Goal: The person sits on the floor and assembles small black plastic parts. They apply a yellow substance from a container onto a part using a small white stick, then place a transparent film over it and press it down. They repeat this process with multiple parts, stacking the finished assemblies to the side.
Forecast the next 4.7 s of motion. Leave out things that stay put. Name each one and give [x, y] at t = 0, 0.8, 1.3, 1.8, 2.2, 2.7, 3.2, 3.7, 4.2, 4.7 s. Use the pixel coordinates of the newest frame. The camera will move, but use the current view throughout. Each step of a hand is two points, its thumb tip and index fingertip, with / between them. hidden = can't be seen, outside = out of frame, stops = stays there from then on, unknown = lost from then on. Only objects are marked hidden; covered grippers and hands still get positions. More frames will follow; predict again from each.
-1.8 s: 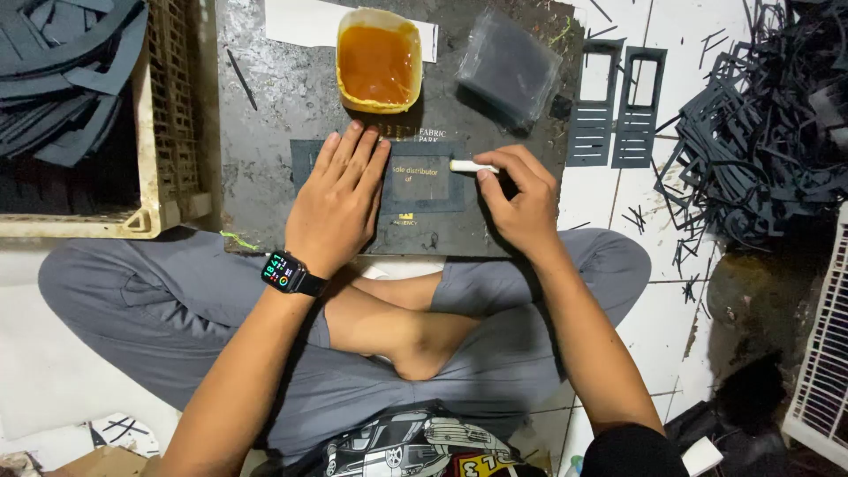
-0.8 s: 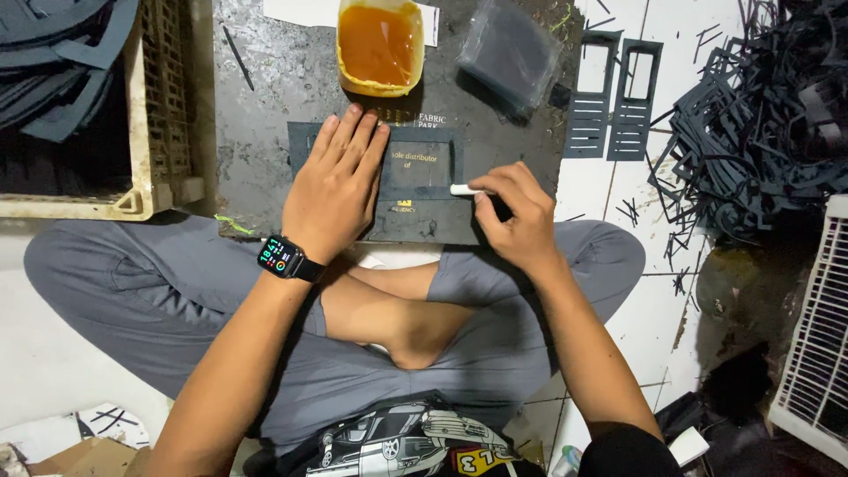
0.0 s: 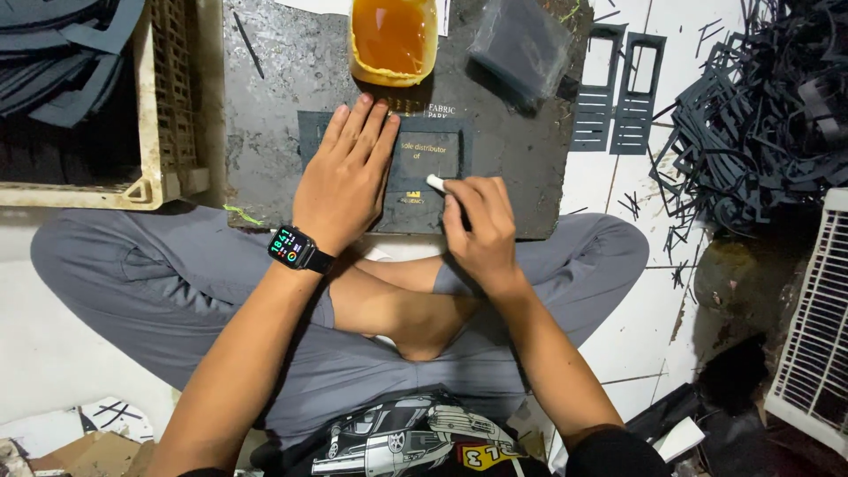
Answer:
small white glue stick: [441, 186] [423, 190] [526, 149] [387, 18] [415, 41] [429, 116] [434, 79] [511, 119] [411, 126] [407, 150]
left hand: [384, 155]/[397, 113] [372, 160]/[393, 113] [367, 160]/[389, 107] [371, 167]/[378, 114] [372, 163]/[379, 112] [376, 149]/[379, 111] stops
right hand: [449, 194]/[444, 183] [430, 200]/[426, 188] [529, 163]/[540, 152] [399, 24]/[395, 5] [432, 49]/[428, 35] [440, 109]/[437, 104] [452, 79]/[452, 80] [539, 110]/[513, 105] [426, 131]/[423, 120] [419, 152]/[414, 144]

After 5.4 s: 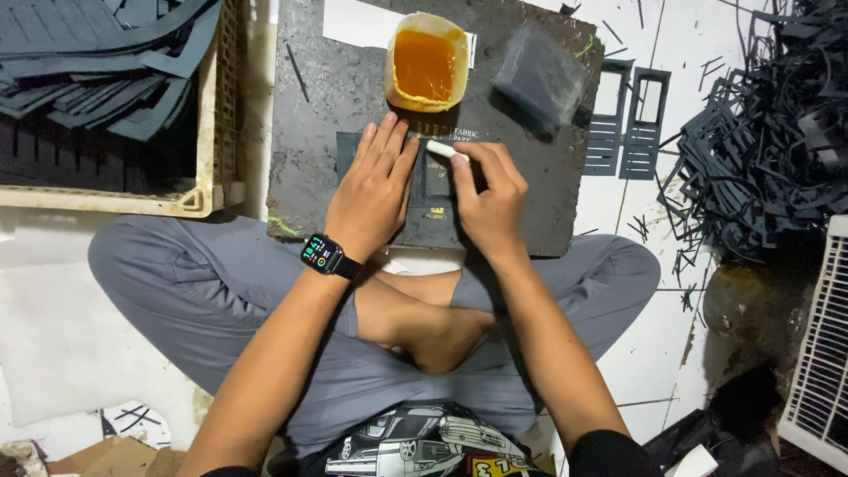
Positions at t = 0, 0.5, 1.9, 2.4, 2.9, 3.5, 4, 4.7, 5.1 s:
small white glue stick: [445, 151] [468, 154] [500, 166] [496, 184] [501, 180] [484, 153] [498, 154] [544, 183] [553, 182]
left hand: [407, 168]/[415, 136] [410, 168]/[415, 136] [411, 167]/[417, 135] [411, 167]/[417, 135] [412, 167]/[418, 135] [411, 168]/[417, 136] [411, 166]/[418, 134] [415, 166]/[433, 135] [422, 173]/[440, 155]
right hand: [457, 156]/[455, 148] [475, 157]/[474, 151] [507, 169]/[507, 165] [505, 181]/[504, 182] [514, 178]/[510, 179] [496, 160]/[492, 153] [506, 157]/[505, 153] [550, 195]/[554, 187] [569, 158]/[579, 147]

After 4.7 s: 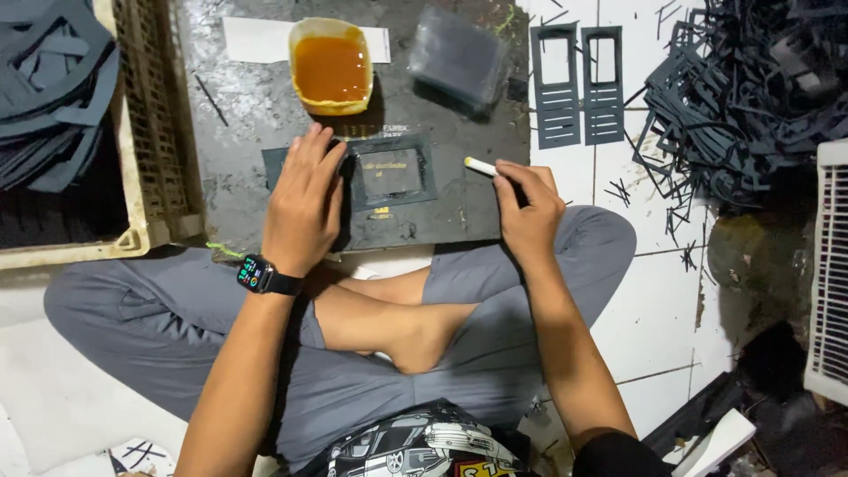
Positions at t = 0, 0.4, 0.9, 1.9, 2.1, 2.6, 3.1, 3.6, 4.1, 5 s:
left hand: [340, 175]/[345, 141] [343, 181]/[354, 160] [338, 182]/[352, 164] [470, 185]/[475, 164] [454, 205]/[460, 180] [431, 201]/[439, 183] [449, 168]/[460, 155] [452, 87]/[438, 59] [425, 43]/[435, 50] [423, 51]/[419, 44]
right hand: [495, 178]/[496, 169] [496, 136]/[502, 123] [476, 88]/[475, 86] [445, 82]/[464, 46] [430, 88]/[440, 31] [432, 82]/[444, 31] [438, 73]/[443, 51] [460, 50]/[453, 46] [460, 52]/[457, 40] [470, 46]/[461, 37]

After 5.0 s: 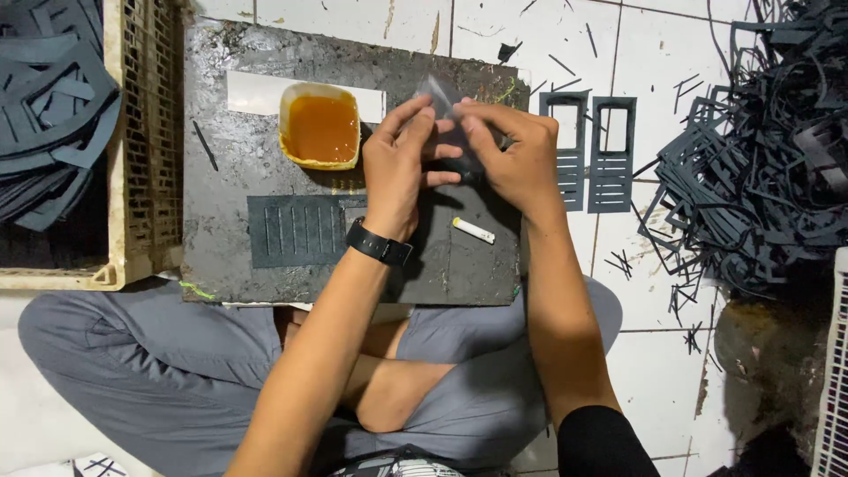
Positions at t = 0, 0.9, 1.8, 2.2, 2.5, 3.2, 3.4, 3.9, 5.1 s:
transparent film sheet: [444, 113] [372, 278] [469, 256] [532, 218] [510, 226] [391, 244] [396, 220] stops
transparent film sheet: hidden hidden [358, 298] [450, 136] [460, 112] hidden hidden hidden hidden
left hand: [423, 115]/[424, 104] [346, 284]/[360, 272] [332, 292]/[341, 300] [436, 149]/[440, 128] [416, 196]/[416, 176] [352, 257]/[353, 246] [354, 232]/[351, 226] [358, 215]/[356, 199] [364, 216]/[354, 195]
right hand: [469, 115]/[461, 106] [376, 318]/[378, 285] [501, 250]/[485, 249] [579, 245]/[571, 227] [553, 245]/[542, 228] [425, 251]/[426, 226] [428, 228]/[434, 207] [434, 218]/[438, 202] [431, 222]/[434, 206]

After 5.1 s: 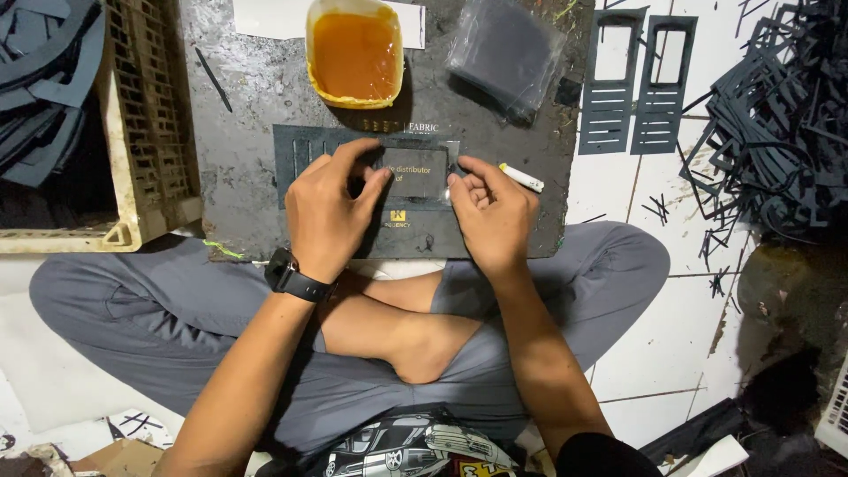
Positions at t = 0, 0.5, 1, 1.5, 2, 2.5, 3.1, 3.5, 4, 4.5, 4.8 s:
left hand: [384, 175]/[374, 150] [386, 174]/[366, 163] [361, 166]/[352, 156] [367, 176]/[374, 157] [376, 185]/[380, 153] [355, 176]/[344, 106] [370, 186]/[360, 130] [367, 182]/[367, 137] [342, 168]/[341, 122] stops
right hand: [456, 180]/[460, 162] [458, 180]/[462, 163] [458, 179]/[463, 162] [457, 179]/[461, 162] [455, 178]/[450, 157] [467, 181]/[462, 149] [385, 183]/[377, 142] [408, 180]/[401, 145] [383, 190]/[369, 154] [389, 199]/[368, 169] [386, 225]/[367, 191]

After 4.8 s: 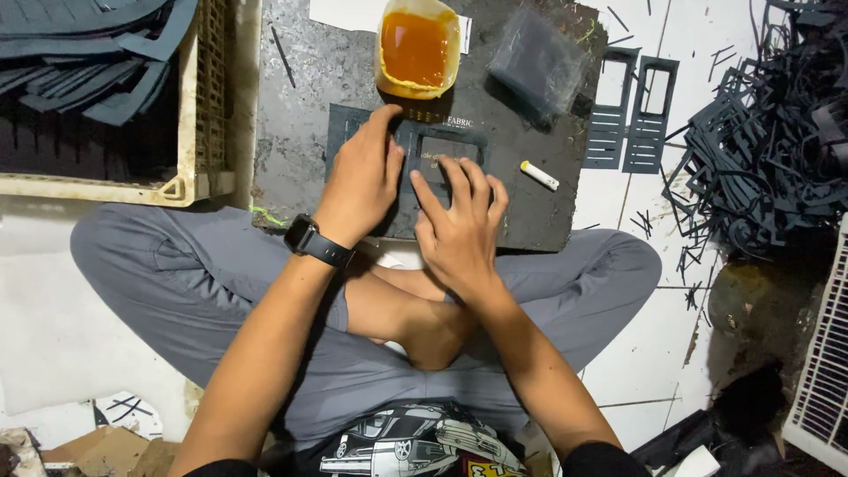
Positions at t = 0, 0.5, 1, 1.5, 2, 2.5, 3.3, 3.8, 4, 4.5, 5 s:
black slotted panel with window: [407, 152] [407, 152] [407, 152] [407, 152] [407, 152] [407, 152] [407, 152] [407, 152] [404, 159] [407, 166] [437, 236]
transparent film sheet: [448, 158] [448, 158] [448, 158] [448, 158] [448, 158] [448, 158] [448, 158] [448, 158] [442, 174] [447, 178] [451, 203]
left hand: [395, 149]/[397, 107] [411, 179]/[408, 113] [412, 176]/[420, 129] [411, 176]/[423, 127] [410, 179]/[420, 127] [408, 179]/[420, 127] [409, 177]/[417, 123] [412, 200]/[424, 142] [412, 223]/[428, 181] [447, 220]/[444, 181] [435, 219]/[443, 191]
right hand: [424, 207]/[412, 173] [447, 221]/[442, 185] [458, 213]/[460, 179] [465, 192]/[476, 150] [433, 170]/[433, 130] [460, 181]/[477, 141] [452, 199]/[474, 158] [459, 213]/[501, 170] [461, 222]/[517, 178] [470, 233]/[521, 182] [495, 238]/[484, 196]

